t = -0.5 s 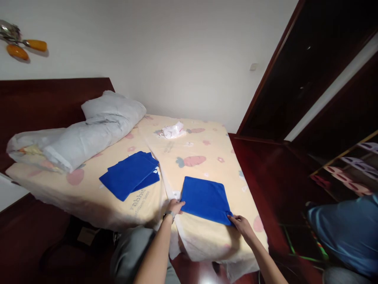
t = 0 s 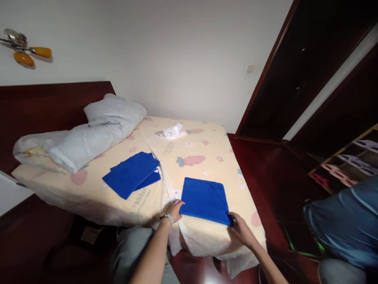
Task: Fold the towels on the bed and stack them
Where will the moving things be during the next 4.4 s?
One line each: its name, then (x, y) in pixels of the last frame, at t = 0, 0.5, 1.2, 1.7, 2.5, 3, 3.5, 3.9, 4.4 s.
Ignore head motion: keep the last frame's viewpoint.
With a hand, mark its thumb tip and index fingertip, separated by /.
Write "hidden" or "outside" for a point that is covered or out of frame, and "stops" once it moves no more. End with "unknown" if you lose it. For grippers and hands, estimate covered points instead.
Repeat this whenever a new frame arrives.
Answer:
blue towel: (205, 201) (204, 193) (204, 193) (206, 203) (204, 194) (204, 195) (204, 193) (203, 186) (213, 212)
left hand: (179, 214)/(187, 205) (185, 195)/(182, 191) (186, 194)/(183, 192) (182, 212)/(191, 202) (186, 191)/(184, 192) (186, 190)/(184, 194) (183, 200)/(187, 190) (189, 182)/(187, 187) (195, 198)/(191, 197)
right hand: (233, 228)/(228, 214) (226, 203)/(227, 205) (225, 201)/(231, 202) (233, 224)/(229, 212) (227, 198)/(230, 204) (223, 196)/(227, 196) (224, 202)/(225, 197) (221, 189)/(224, 195) (247, 230)/(244, 226)

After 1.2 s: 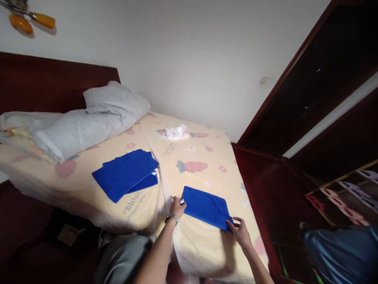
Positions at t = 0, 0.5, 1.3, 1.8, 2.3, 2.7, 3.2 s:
blue towel: (206, 207) (208, 221) (206, 208) (206, 209) (207, 207) (206, 200) (221, 237)
left hand: (185, 204)/(181, 201) (179, 227)/(190, 215) (185, 201)/(182, 201) (185, 200)/(183, 204) (181, 211)/(186, 200) (190, 192)/(186, 196) (197, 213)/(191, 210)
right hand: (228, 219)/(233, 219) (235, 247)/(232, 232) (230, 215)/(231, 222) (226, 212)/(229, 212) (227, 219)/(227, 213) (225, 204)/(227, 211) (259, 266)/(252, 257)

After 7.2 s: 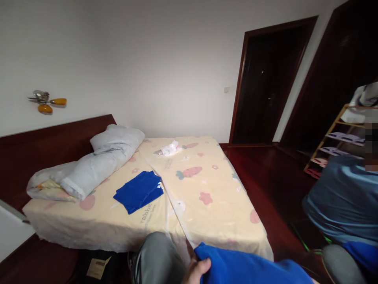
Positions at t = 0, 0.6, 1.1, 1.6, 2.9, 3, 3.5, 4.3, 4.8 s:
blue towel with white tag: hidden hidden (214, 198) (209, 144) (203, 195) stops

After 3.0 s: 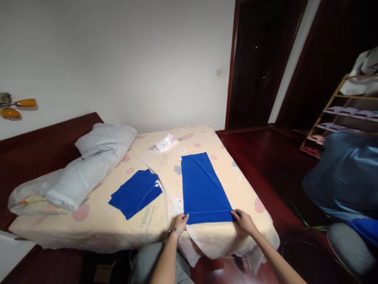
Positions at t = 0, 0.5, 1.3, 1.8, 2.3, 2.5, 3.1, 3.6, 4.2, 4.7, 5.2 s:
left hand: (188, 215)/(187, 221) (187, 218)/(186, 222) (186, 219)/(186, 221) (186, 218)/(185, 219) (190, 228)/(192, 221) (187, 228)/(190, 220) (185, 220)/(189, 217) (187, 218)/(188, 214) (185, 214)/(185, 215) (185, 218)/(185, 219) (186, 212)/(186, 217)
right hand: (231, 211)/(231, 215) (232, 214)/(232, 217) (232, 214)/(234, 219) (233, 214)/(235, 218) (236, 213)/(236, 215) (235, 213)/(236, 216) (237, 222)/(233, 216) (233, 213)/(231, 213) (233, 213)/(236, 219) (232, 213)/(234, 216) (230, 209)/(233, 216)

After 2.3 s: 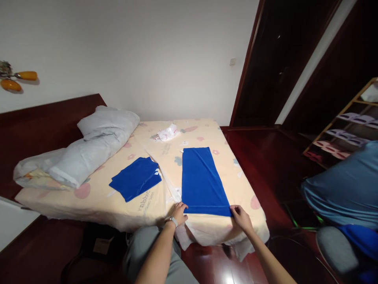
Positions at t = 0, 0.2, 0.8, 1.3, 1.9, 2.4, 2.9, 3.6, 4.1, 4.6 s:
left hand: (186, 215)/(189, 209) (183, 215)/(187, 208) (182, 208)/(186, 205) (184, 206)/(185, 203) (182, 202)/(182, 203) (182, 206)/(181, 206) (183, 201)/(183, 205) (180, 208)/(182, 206) (182, 207)/(184, 204) (183, 201)/(183, 204)
right hand: (232, 206)/(231, 208) (231, 206)/(231, 208) (232, 214)/(228, 208) (229, 206)/(227, 205) (229, 206)/(231, 212) (228, 206)/(229, 208) (226, 202)/(228, 208) (229, 209)/(231, 209) (228, 208)/(226, 205) (227, 203)/(227, 204)

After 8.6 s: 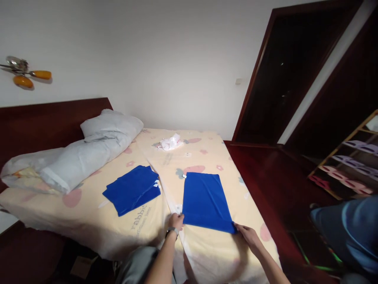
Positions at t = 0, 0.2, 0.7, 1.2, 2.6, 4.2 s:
blue towel with white tag: (206, 203) (206, 203) (206, 212) (206, 209) (210, 221) (208, 214)
left hand: (184, 214)/(183, 219) (183, 215)/(182, 217) (180, 229)/(183, 226) (181, 229)/(182, 225) (177, 235)/(181, 230) (183, 219)/(182, 219)
right hand: (234, 223)/(235, 230) (231, 222)/(236, 232) (237, 235)/(239, 238) (236, 237)/(233, 232) (244, 252)/(241, 241) (236, 228)/(236, 233)

